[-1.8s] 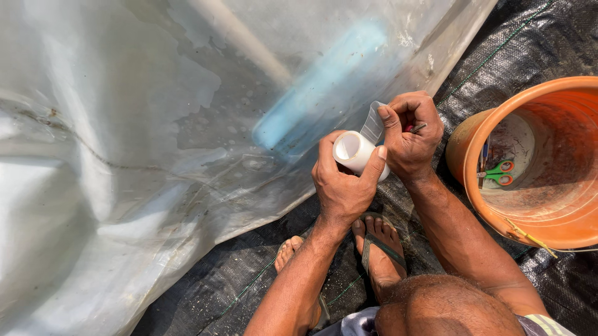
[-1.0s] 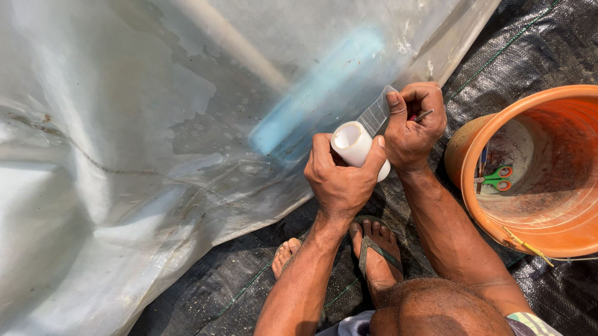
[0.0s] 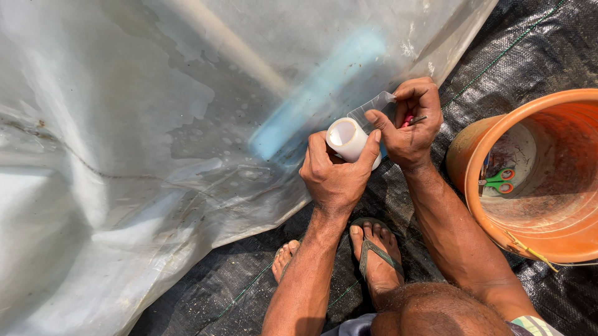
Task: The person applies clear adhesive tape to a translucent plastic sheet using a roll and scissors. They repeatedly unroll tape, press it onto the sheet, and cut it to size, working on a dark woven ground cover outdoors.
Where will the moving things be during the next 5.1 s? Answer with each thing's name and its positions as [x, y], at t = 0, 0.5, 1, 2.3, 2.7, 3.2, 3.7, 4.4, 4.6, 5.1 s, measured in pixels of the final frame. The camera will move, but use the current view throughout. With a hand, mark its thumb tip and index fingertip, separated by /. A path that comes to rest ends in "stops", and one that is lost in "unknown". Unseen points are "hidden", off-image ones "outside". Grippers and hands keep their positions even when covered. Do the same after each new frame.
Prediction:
pink-handled scissors: [411, 120] [409, 118] [408, 116] [426, 92] [407, 105] [419, 89] [424, 104] [428, 95] [408, 100] [408, 95]
right hand: [370, 115]/[400, 99] [359, 113]/[398, 98] [358, 111]/[396, 97] [382, 81]/[400, 82] [354, 114]/[398, 86] [372, 81]/[394, 79] [376, 99]/[399, 84] [385, 88]/[396, 77] [356, 111]/[398, 82] [353, 108]/[398, 85]

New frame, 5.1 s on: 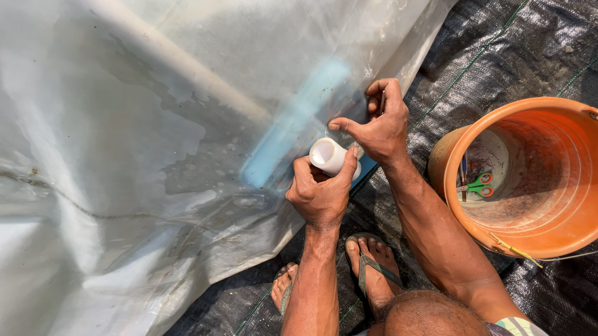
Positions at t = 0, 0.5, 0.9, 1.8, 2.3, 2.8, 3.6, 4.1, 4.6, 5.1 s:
roll of clear tape on a white core: [333, 158] [332, 157] [335, 152] [314, 179] [317, 177] [321, 178] [322, 176] [319, 176] stops
pink-handled scissors: [380, 106] [381, 112] [377, 110] [373, 112] [375, 114] [365, 135] [357, 141] [354, 148] [360, 148] [359, 139]
left hand: [354, 151]/[321, 159] [354, 150]/[320, 157] [359, 150]/[322, 155] [334, 171]/[301, 178] [338, 169]/[297, 167] [345, 166]/[306, 171] [354, 168]/[307, 170] [347, 166]/[304, 170] stops
right hand: [332, 123]/[370, 98] [334, 125]/[369, 96] [328, 128]/[365, 93] [324, 130]/[361, 95] [325, 127]/[362, 92] [329, 128]/[344, 127] [319, 138]/[338, 124] [319, 149]/[337, 127] [325, 155]/[341, 130] [320, 144]/[346, 119]

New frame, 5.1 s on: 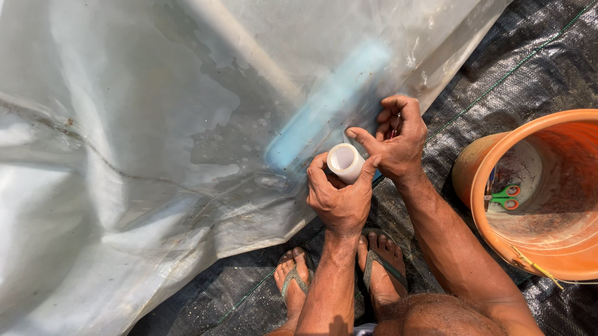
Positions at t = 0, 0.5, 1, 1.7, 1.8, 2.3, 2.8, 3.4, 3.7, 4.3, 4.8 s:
roll of clear tape on a white core: [347, 163] [348, 162] [349, 163] [347, 165] [352, 164] [355, 166] [335, 184] [325, 190] [327, 188] [319, 187] [317, 187]
pink-handled scissors: [393, 132] [399, 119] [413, 102] [391, 136] [391, 135] [394, 129] [397, 128] [390, 137] [381, 146] [376, 147] [372, 147]
left hand: [380, 160]/[332, 155] [381, 161]/[334, 154] [381, 162]/[337, 155] [377, 162]/[333, 154] [380, 167]/[336, 152] [380, 171]/[344, 158] [357, 183]/[322, 178] [347, 185]/[313, 184] [349, 185]/[315, 183] [341, 182]/[307, 181] [339, 183]/[307, 182]
right hand: [352, 130]/[384, 108] [351, 127]/[386, 108] [383, 89]/[388, 102] [351, 128]/[368, 128] [353, 128]/[366, 130] [352, 129]/[367, 130] [358, 125]/[369, 129] [353, 130]/[365, 131] [348, 133]/[366, 129] [332, 150]/[364, 133] [332, 147]/[361, 137]

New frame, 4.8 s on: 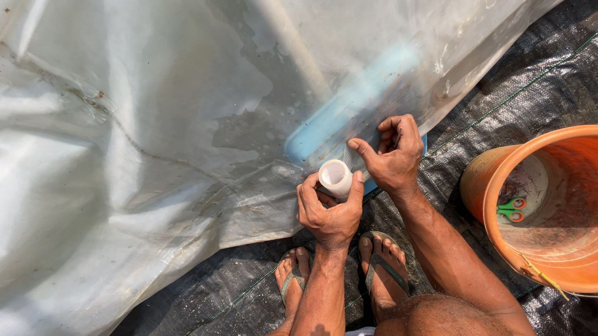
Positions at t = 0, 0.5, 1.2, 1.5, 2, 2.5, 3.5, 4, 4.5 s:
pink-handled scissors: [392, 144] [388, 144] [399, 147] [387, 154] [383, 153] [381, 151] [373, 154] [389, 140] [391, 134]
right hand: [352, 142]/[382, 134] [348, 144]/[380, 136] [366, 134]/[378, 137] [353, 153]/[376, 139] [344, 153]/[367, 147] [343, 150]/[366, 147] [335, 157]/[366, 140] [347, 141]/[371, 137] [351, 136]/[372, 136]

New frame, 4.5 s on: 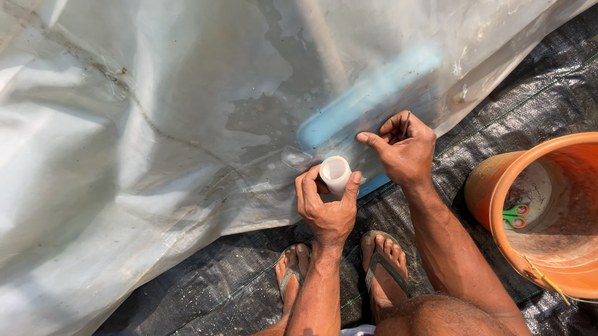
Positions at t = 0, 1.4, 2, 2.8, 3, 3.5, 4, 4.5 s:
pink-handled scissors: [403, 133] [404, 151] [435, 127] [395, 274] [396, 275] [394, 205] [372, 200] [366, 197]
left hand: [359, 175]/[325, 168] [357, 176]/[325, 168] [355, 177]/[325, 168] [352, 180]/[330, 167] [349, 179]/[328, 165] [342, 179]/[326, 165] stops
right hand: [362, 133]/[383, 133] [348, 156]/[409, 111] [386, 131]/[429, 104] [382, 265]/[371, 260] [385, 272]/[373, 271] [378, 209]/[366, 192] [372, 216]/[362, 195] [370, 217]/[364, 200]

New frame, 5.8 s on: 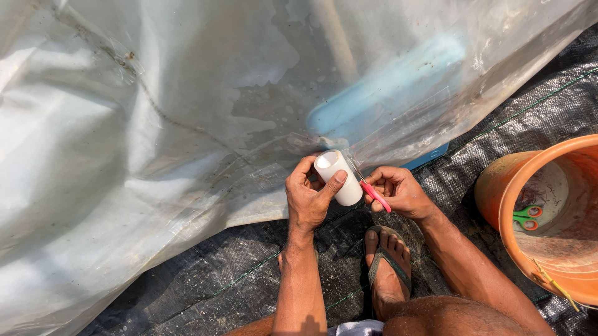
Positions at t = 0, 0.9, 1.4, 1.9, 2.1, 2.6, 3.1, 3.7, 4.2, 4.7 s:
roll of clear tape on a white core: [338, 177] [338, 178] [339, 179] [337, 180] [335, 184] [326, 196] [334, 194] [336, 192] [337, 190] [339, 186]
pink-handled scissors: [368, 189] [364, 182] [363, 179] [361, 177] [363, 178] [401, 166] [381, 167] [386, 155] [382, 160] [410, 148]
left hand: [345, 174]/[333, 157] [344, 174]/[333, 157] [345, 175]/[335, 158] [344, 177]/[334, 159] [342, 183]/[332, 161] [323, 202]/[333, 171] [336, 201]/[338, 167] [340, 196]/[338, 166] [341, 189]/[337, 161] [337, 184]/[337, 157]
right hand: [371, 207]/[365, 188] [366, 201]/[361, 180] [364, 196]/[359, 177] [362, 193]/[358, 175] [365, 194]/[361, 176] [379, 169]/[394, 156] [354, 149]/[377, 162] [353, 143]/[379, 158] [349, 153]/[380, 162] [374, 143]/[403, 154]

